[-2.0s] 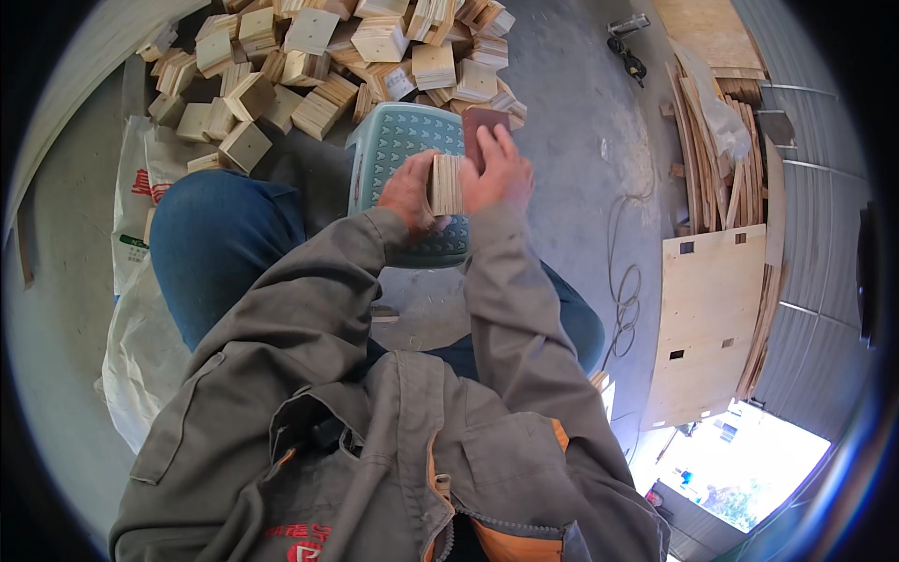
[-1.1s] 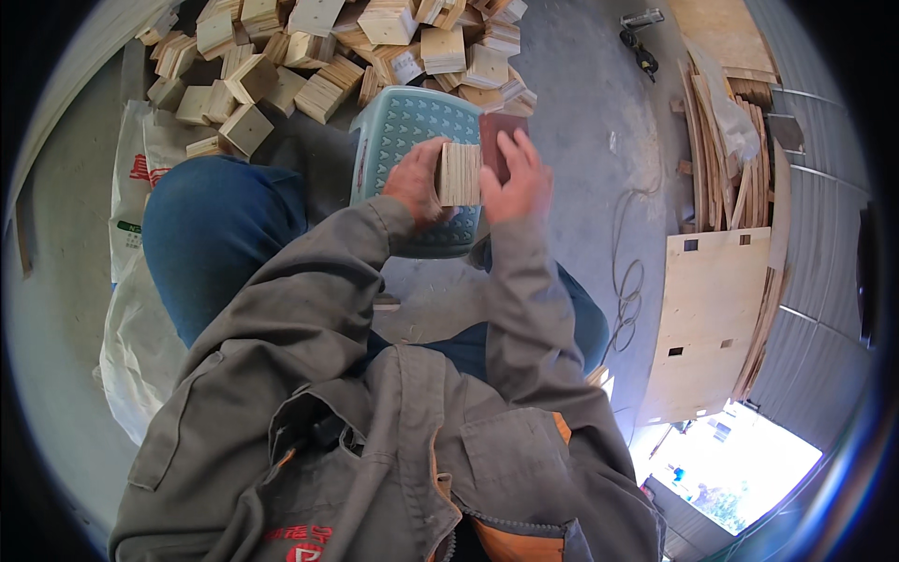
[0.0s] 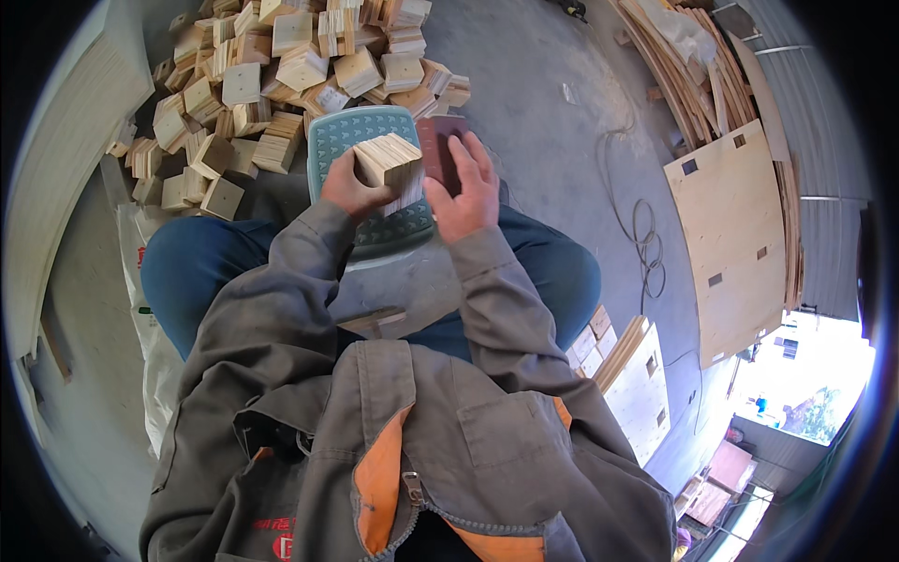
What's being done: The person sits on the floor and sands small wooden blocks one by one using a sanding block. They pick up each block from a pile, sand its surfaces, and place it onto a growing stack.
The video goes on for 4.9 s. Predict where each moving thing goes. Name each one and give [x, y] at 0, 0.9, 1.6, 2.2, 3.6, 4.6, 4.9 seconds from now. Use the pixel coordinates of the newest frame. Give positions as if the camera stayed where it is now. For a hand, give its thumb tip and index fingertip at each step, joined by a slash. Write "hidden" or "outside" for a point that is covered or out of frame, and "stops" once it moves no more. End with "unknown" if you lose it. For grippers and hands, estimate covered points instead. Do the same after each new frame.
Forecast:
layered plywood block: [389, 167] [372, 163] [385, 154] [398, 173] [393, 176] [395, 177] [403, 174]
reddish-brown sanding block: [442, 152] [411, 149] [478, 176] [468, 175] [408, 129] [406, 123] [431, 212]
left hand: [399, 188]/[382, 150] [388, 169]/[372, 157] [390, 176]/[365, 139] [387, 218]/[396, 168] [401, 205]/[377, 150] stops
right hand: [429, 185]/[454, 142] [405, 190]/[414, 145] [460, 194]/[497, 167] [453, 190]/[485, 169] [402, 161]/[404, 126] [402, 158]/[406, 121] [424, 246]/[424, 205]

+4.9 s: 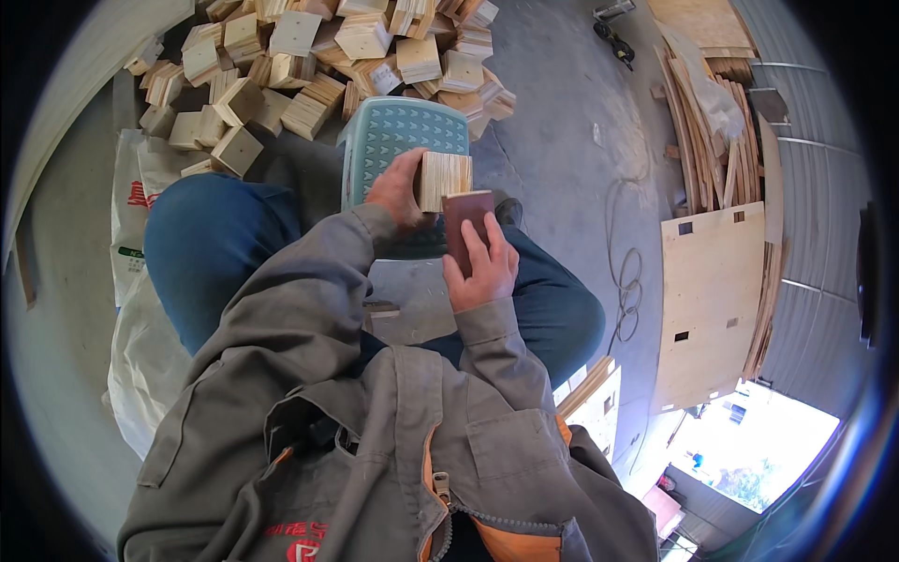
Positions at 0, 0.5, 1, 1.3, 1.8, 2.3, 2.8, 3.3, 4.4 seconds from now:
reddish-brown sanding block: [469, 229] [485, 133] [483, 238] [482, 191] [484, 202] [484, 214] [483, 132] [488, 240] [483, 204]
left hand: [437, 210]/[425, 149] [435, 211]/[425, 150] [437, 208]/[428, 150] [434, 209]/[425, 150] [436, 210]/[428, 150] [436, 209]/[428, 150] [437, 213]/[425, 148] [431, 216]/[430, 156] [438, 209]/[444, 150]
right hand: [452, 259]/[467, 221] [472, 159]/[489, 128] [468, 259]/[494, 223] [472, 209]/[493, 178] [481, 211]/[489, 185] [464, 243]/[481, 208] [467, 160]/[483, 128] [469, 270]/[489, 235] [471, 242]/[478, 207]

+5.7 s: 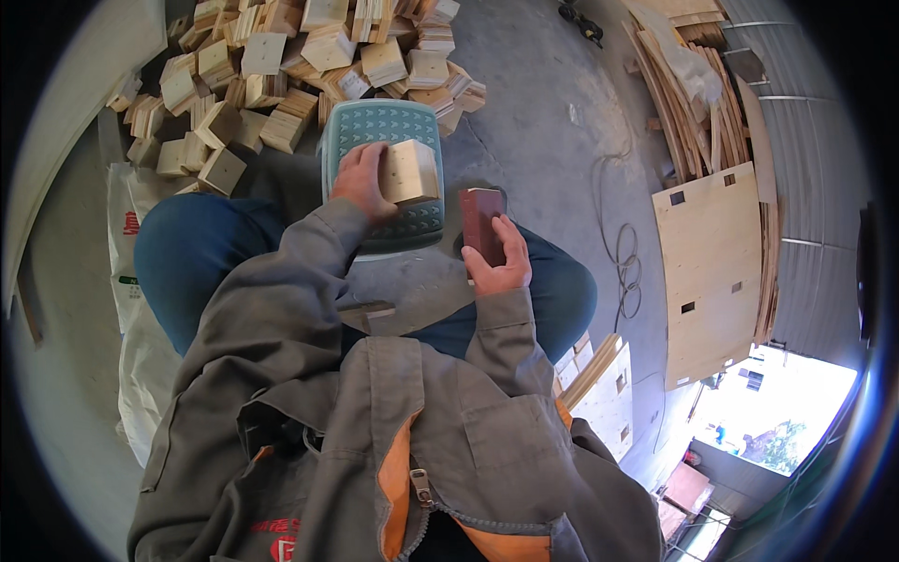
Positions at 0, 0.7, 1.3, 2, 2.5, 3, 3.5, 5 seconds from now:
reddish-brown sanding block: [483, 225] [480, 222] [478, 222] [446, 213] [431, 122] [431, 204] [411, 152] [423, 169]
left hand: [394, 203]/[383, 144] [392, 176]/[374, 148] [398, 196]/[396, 135] [403, 201]/[383, 145] [407, 200]/[388, 145] stops
right hand: [466, 253]/[495, 220] [466, 249]/[494, 219] [464, 247]/[492, 218] [432, 249]/[443, 214] [420, 158]/[428, 124] [419, 238]/[424, 202] [400, 187]/[407, 153] [414, 201]/[418, 164]

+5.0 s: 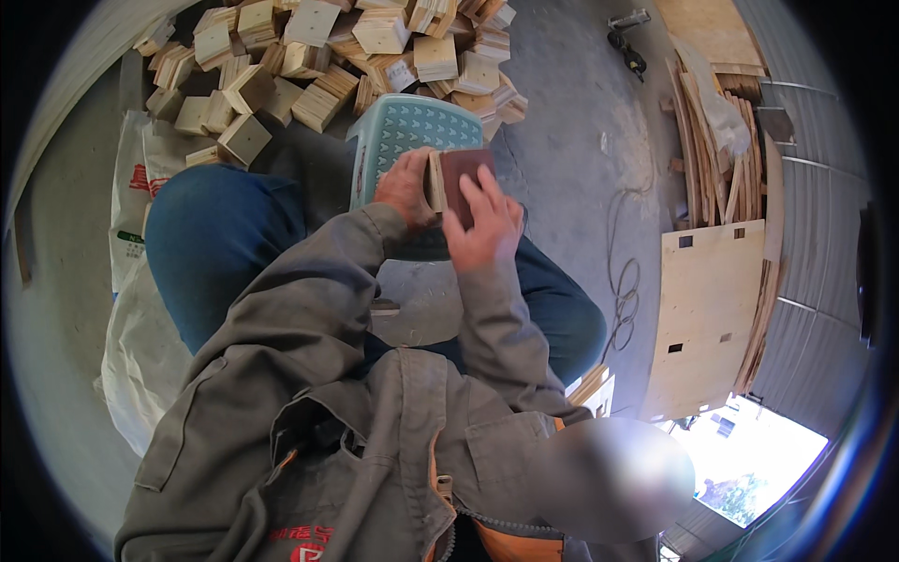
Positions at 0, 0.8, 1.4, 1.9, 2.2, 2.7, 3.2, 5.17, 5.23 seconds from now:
layered plywood block: [437, 181] [456, 176] [451, 179] [458, 176] [452, 181] [452, 181] [442, 180] [425, 205] [425, 206]
reddish-brown sanding block: [468, 184] [476, 227] [492, 151] [484, 219] [480, 133] [507, 168] [492, 165] [503, 193] [502, 197]
left hand: [445, 206]/[432, 151] [447, 204]/[436, 151] [442, 210]/[434, 151] [445, 204]/[438, 150] [443, 211]/[437, 151] [427, 205]/[447, 146] [413, 190]/[436, 154] [410, 221]/[420, 166] [410, 226]/[423, 164]
right hand: [451, 214]/[464, 179] [456, 259]/[471, 225] [473, 183]/[492, 149] [467, 250]/[481, 215] [474, 163]/[489, 129] [511, 195]/[520, 166] [500, 192]/[503, 161] [495, 218]/[510, 190] [494, 223]/[510, 194]

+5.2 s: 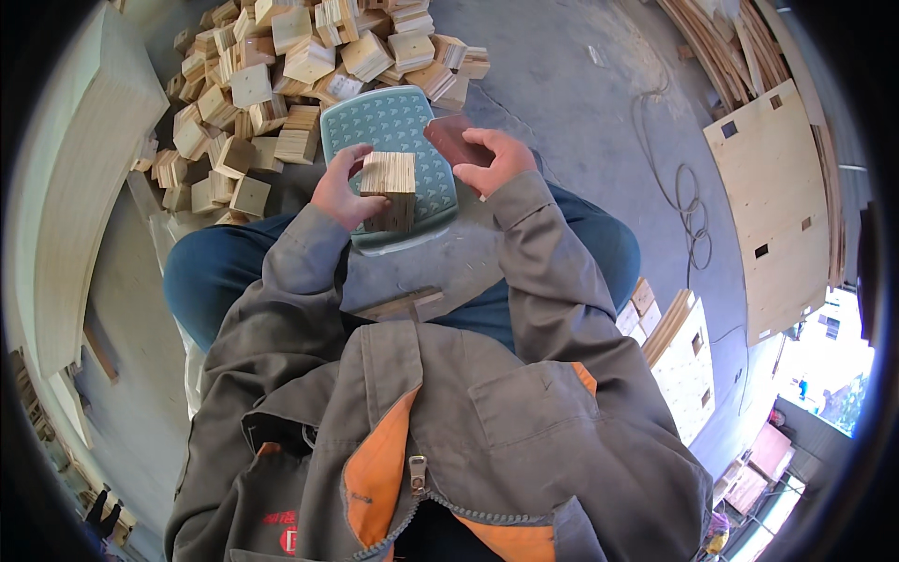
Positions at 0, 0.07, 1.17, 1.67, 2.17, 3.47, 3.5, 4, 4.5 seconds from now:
layered plywood block: [388, 187] [389, 188] [399, 167] [398, 168] [397, 163] [403, 162] [403, 162] [402, 157] [406, 155]
reddish-brown sanding block: [457, 143] [457, 147] [459, 152] [456, 151] [434, 184] [418, 121] [418, 120] [406, 168] [420, 182]
left hand: [382, 206]/[373, 155] [384, 211]/[376, 152] [378, 163]/[376, 156] [333, 161]/[314, 132] [405, 199]/[369, 133] [417, 189]/[388, 139] stops
right hand: [458, 170]/[466, 137] [459, 175]/[467, 141] [462, 176]/[470, 142] [456, 176]/[469, 145] [434, 223]/[438, 182] [420, 160]/[420, 124] [420, 160]/[420, 124] [415, 205]/[407, 168] [426, 220]/[418, 181]

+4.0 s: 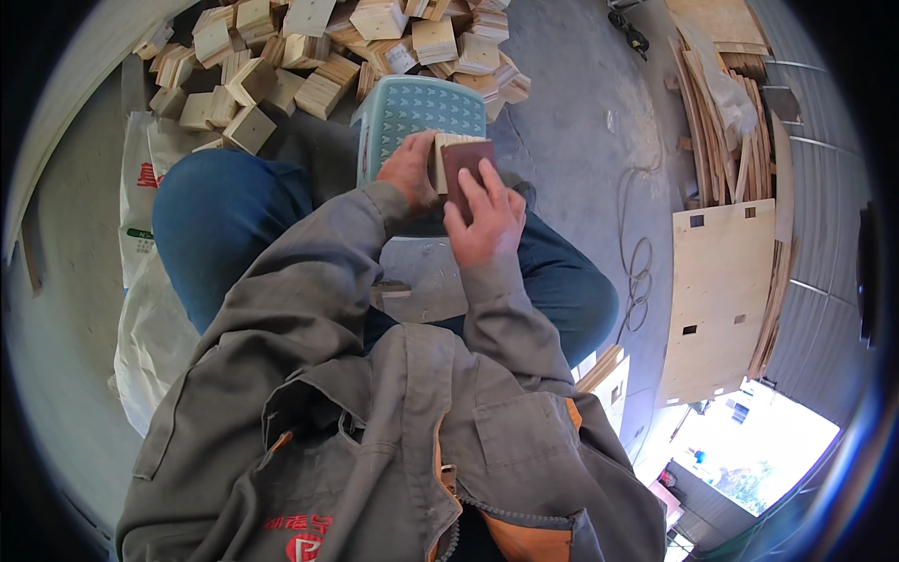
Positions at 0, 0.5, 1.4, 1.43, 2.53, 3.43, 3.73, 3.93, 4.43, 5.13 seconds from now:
layered plywood block: [452, 157] [458, 158] [459, 163] [457, 163] [485, 206] [482, 232] [493, 236] [637, 274] [544, 379] [464, 381]
reddish-brown sanding block: [468, 174] [475, 192] [500, 191] [498, 190] hidden hidden hidden [453, 181] stops
left hand: [450, 188]/[436, 133] [450, 188]/[438, 134] [445, 191]/[435, 134] [446, 190]/[434, 132] [451, 213]/[471, 171] [443, 176]/[460, 182] [443, 162]/[464, 180] [426, 132]/[437, 157] [416, 148]/[416, 153] [397, 130]/[399, 134]
right hand: [452, 209]/[462, 173] [456, 226]/[468, 189] [495, 196]/[516, 181] [494, 196]/[515, 181] [483, 248]/[524, 192] [459, 263]/[526, 195] [468, 265]/[538, 203] [578, 267]/[645, 237] [544, 384]/[554, 376] [458, 381]/[466, 376]

